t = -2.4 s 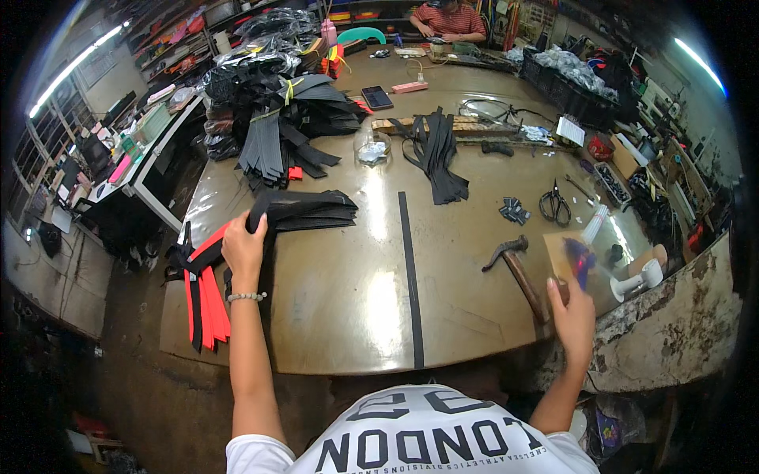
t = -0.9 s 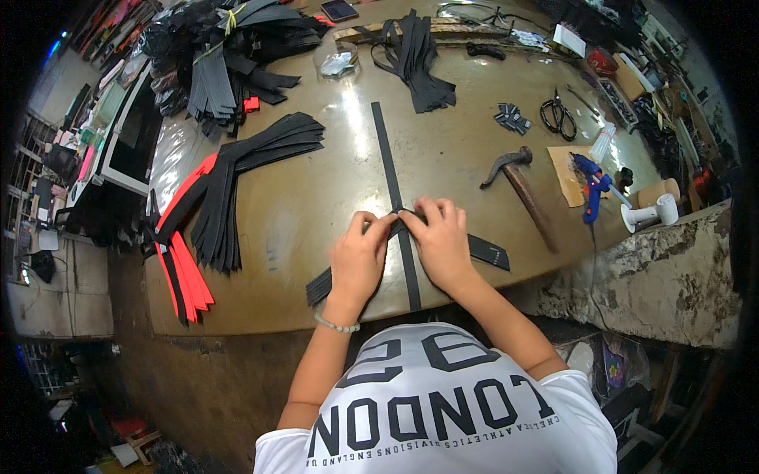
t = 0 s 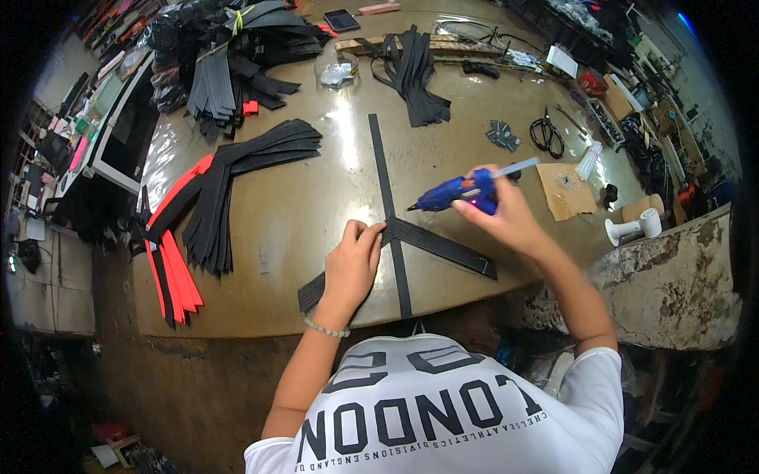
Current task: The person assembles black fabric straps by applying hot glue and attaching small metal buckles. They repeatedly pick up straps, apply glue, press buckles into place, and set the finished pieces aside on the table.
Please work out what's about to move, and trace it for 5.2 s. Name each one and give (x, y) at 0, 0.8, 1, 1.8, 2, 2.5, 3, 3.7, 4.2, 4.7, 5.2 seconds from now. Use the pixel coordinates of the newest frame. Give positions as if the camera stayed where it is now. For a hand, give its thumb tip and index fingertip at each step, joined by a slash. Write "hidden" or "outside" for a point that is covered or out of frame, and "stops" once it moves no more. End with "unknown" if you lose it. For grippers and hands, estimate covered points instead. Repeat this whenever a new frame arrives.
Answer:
blue hot glue gun: (463, 193) (441, 228) (518, 181) (587, 206) stops
small black tag: hidden hidden hidden hidden (484, 132) (499, 128) (496, 183) (408, 240) (423, 232) hidden hidden
bunch of white labels: hidden hidden hidden hidden hidden hidden hidden (346, 271) (344, 252) (372, 246) hidden
left hand: (379, 241)/(381, 230) (378, 241)/(381, 228) (378, 239)/(379, 225) outside outside (210, 436)/(214, 435) (413, 344)/(410, 336) (375, 258)/(368, 255) (370, 241)/(364, 239) (388, 248)/(381, 232) (391, 248)/(384, 236)
right hand: (459, 208)/(469, 177) (435, 246)/(449, 215) (517, 198)/(522, 190) (517, 146)/(516, 141) (483, 135)/(484, 131) (494, 131)/(502, 136) (493, 186)/(495, 183) (416, 261)/(409, 243) (428, 238)/(423, 230) (424, 269)/(422, 260) (411, 318)/(396, 298)

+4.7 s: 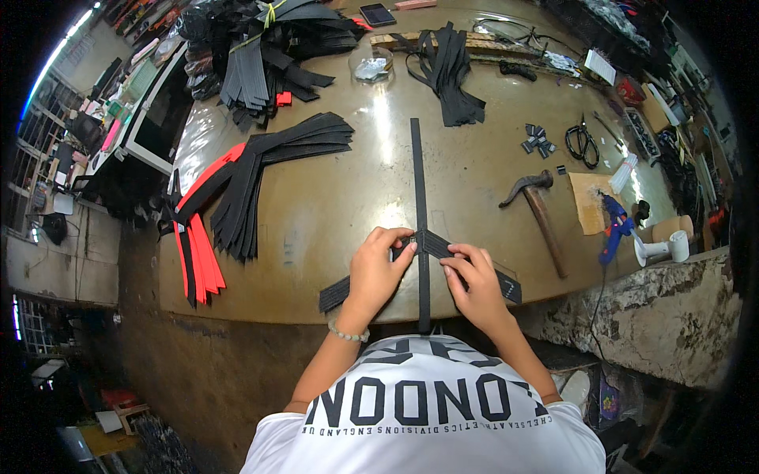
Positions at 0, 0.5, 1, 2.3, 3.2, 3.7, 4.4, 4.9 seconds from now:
wooden-handled claw hammer: (540, 217) (540, 217) (540, 217) (540, 217) (458, 247) (534, 212) (548, 205) (548, 205)
narrow black strap: (422, 222) (421, 223) (422, 212) (423, 207) (421, 200) (421, 200) (426, 215) (411, 224)
bunch of white labels: (397, 244) hidden hidden hidden (387, 272) hidden hidden (393, 252)
left hand: (413, 247)/(407, 230) (416, 247)/(409, 235) (415, 249)/(414, 240) (416, 251)/(416, 239) (401, 258)/(401, 249) (412, 262)/(405, 251) (416, 245)/(412, 234) (408, 246)/(400, 244)
right hand: (447, 272)/(445, 262) (428, 320)/(415, 299) (430, 228)/(434, 229) (442, 269)/(429, 245) (459, 269)/(473, 262) (529, 220)/(542, 212) (432, 262)/(435, 263) (438, 248)/(420, 234)

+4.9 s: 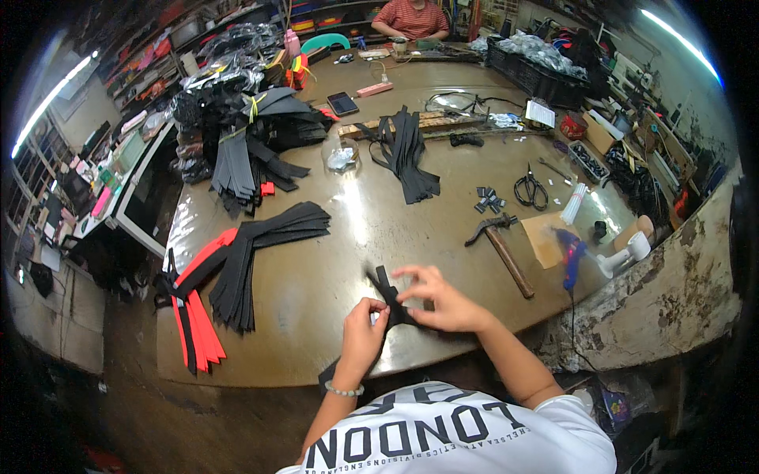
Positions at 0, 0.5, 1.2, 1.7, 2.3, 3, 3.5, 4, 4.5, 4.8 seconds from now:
blue hot glue gun: (570, 250) (570, 250) (570, 250) (484, 248) (437, 282) (567, 248) stops
narrow black strap: (387, 292) (392, 307) (403, 325) (403, 301) stops
bunch of white labels: (375, 318) hidden hidden hidden hidden (364, 328) (392, 346) (392, 339) (393, 330) (394, 325)
left hand: (387, 311)/(380, 310) (384, 316)/(380, 312) (386, 321)/(389, 309) (387, 320)/(388, 310) (389, 315)/(388, 308) (325, 300)/(360, 285) (390, 314)/(410, 320) (388, 316)/(403, 311) (401, 318)/(405, 318) (416, 317)/(421, 313)
right hand: (412, 308)/(395, 298) (407, 328)/(394, 312) (539, 286)/(551, 288) (496, 259)/(501, 238) (436, 296)/(444, 266) (567, 262)/(577, 275) (405, 321)/(403, 316) (426, 308)/(430, 306) (437, 303)/(432, 299) (422, 312)/(418, 303)

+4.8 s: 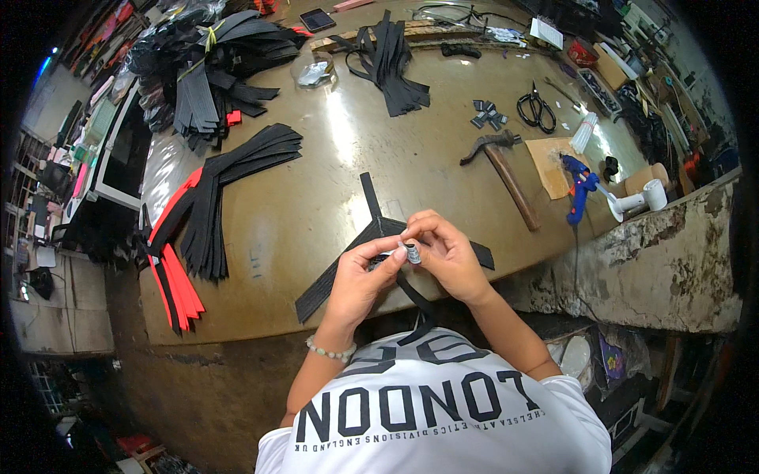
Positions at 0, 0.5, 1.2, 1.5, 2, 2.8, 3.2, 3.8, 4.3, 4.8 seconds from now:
narrow black strap: (382, 231) (382, 231) (382, 231) (382, 231) (382, 231) (382, 231) (388, 258) (387, 243) (382, 202) (365, 191)
bunch of white labels: (376, 261) (363, 268) (361, 267) (363, 241) (351, 235) (383, 277) hidden hidden hidden hidden
white printed label: (410, 252) (398, 250) (394, 251) (389, 232) (385, 230) (386, 230) (385, 228) (392, 226) (393, 235) (393, 235)
left hand: (402, 252)/(409, 246) (393, 258)/(389, 257) (384, 257)/(382, 259) (383, 233)/(374, 236) (375, 232)/(360, 230) (406, 303)/(403, 277) (397, 279)/(389, 261) (379, 239)/(367, 231) (387, 234)/(372, 228) (365, 240)/(366, 215)
right hand: (409, 246)/(403, 234) (408, 257)/(399, 250) (403, 252)/(396, 250) (393, 231)/(407, 233) (390, 231)/(406, 234) (391, 231)/(405, 233) (390, 230)/(404, 232) (396, 237)/(404, 231) (386, 202)/(373, 203) (499, 178)/(509, 174)

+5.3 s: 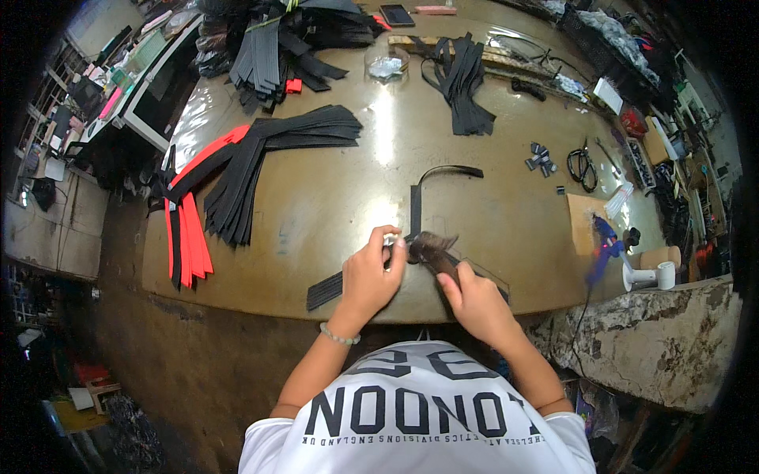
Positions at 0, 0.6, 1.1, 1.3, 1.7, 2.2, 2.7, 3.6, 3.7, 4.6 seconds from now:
blue hot glue gun: (606, 242) (606, 242) (606, 242) (606, 242) (606, 242) (606, 242) (606, 242) (606, 242) (606, 242) (472, 232)
wooden-handled claw hammer: (447, 268) (563, 240) (542, 245) (542, 246) (541, 243) stops
narrow black strap: (416, 199) (441, 210) (379, 124) (155, 176) (154, 196) stops
V-shaped black strap: (413, 246) (421, 254) (359, 141) (168, 164) (173, 192) stops
narrow black strap: hidden hidden hidden hidden hidden hidden (434, 119) (412, 214) stops
left hand: (405, 245)/(395, 231) (399, 258)/(388, 241) (335, 149)/(327, 148) (159, 183)/(160, 183) (310, 125)/(301, 122) (434, 128)/(422, 131) (434, 134)/(423, 146) (411, 312)/(410, 300) (412, 317)/(411, 299) (415, 326)/(416, 307)
right hand: (442, 277)/(459, 281) (560, 245)/(565, 252) (541, 248)/(554, 257) (540, 249)/(553, 258) (534, 252)/(548, 262) (531, 248)/(545, 254) (525, 238)/(550, 227) (414, 144)/(424, 128) (427, 135)/(435, 124) (469, 244)/(482, 221)

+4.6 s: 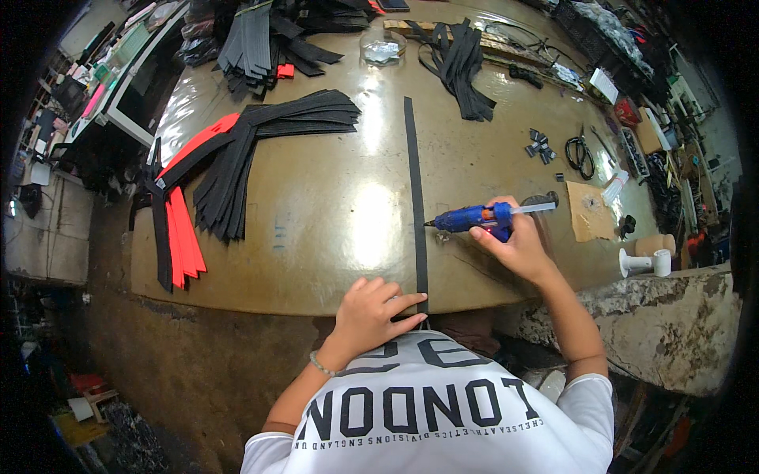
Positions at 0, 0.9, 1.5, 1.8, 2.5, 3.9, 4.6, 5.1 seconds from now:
blue hot glue gun: (477, 219) (523, 189) (605, 230) (605, 230) (605, 230) (605, 230) (605, 230) (511, 201)
bunch of white labels: hidden hidden hidden (222, 121) (334, 121) hidden hidden hidden
V-shaped black strap: hidden hidden (241, 127) (246, 118) (387, 92) (417, 217) stops
left hand: (420, 317)/(421, 298) (417, 329)/(416, 281) (252, 132)/(233, 128) (241, 113)/(225, 109) (391, 125)/(366, 70) (406, 228)/(411, 220) (402, 226)/(400, 217) (404, 225)/(400, 214)
right hand: (474, 232)/(485, 208) (522, 206)/(532, 187) (590, 266)/(589, 272) (582, 246)/(587, 236) (561, 188)/(580, 144) (426, 229)/(425, 216) (589, 239)/(596, 244) (516, 209)/(521, 189)

